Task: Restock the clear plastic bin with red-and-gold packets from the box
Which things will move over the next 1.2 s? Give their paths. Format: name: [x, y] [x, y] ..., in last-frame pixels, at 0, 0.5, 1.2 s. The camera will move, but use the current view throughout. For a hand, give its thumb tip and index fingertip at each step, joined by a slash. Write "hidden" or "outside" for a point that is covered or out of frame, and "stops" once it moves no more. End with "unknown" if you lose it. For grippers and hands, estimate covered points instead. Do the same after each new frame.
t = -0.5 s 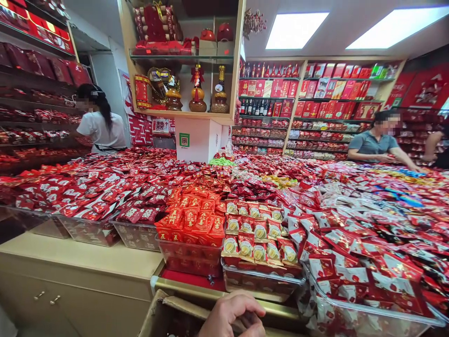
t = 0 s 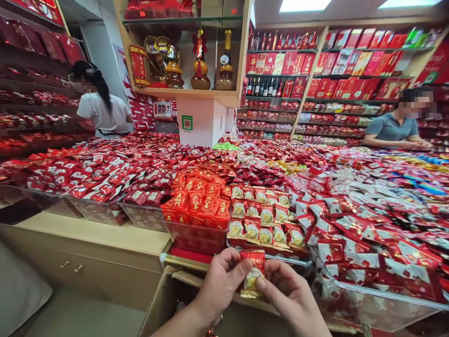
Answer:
red-and-gold durian candy packet: [252, 274] [258, 272] [254, 188]
left hand: [252, 262]/[248, 270] [260, 273]/[254, 261] [252, 282]/[257, 282]
right hand: [259, 280]/[259, 275] [262, 282]/[263, 277] [257, 190]/[258, 189]

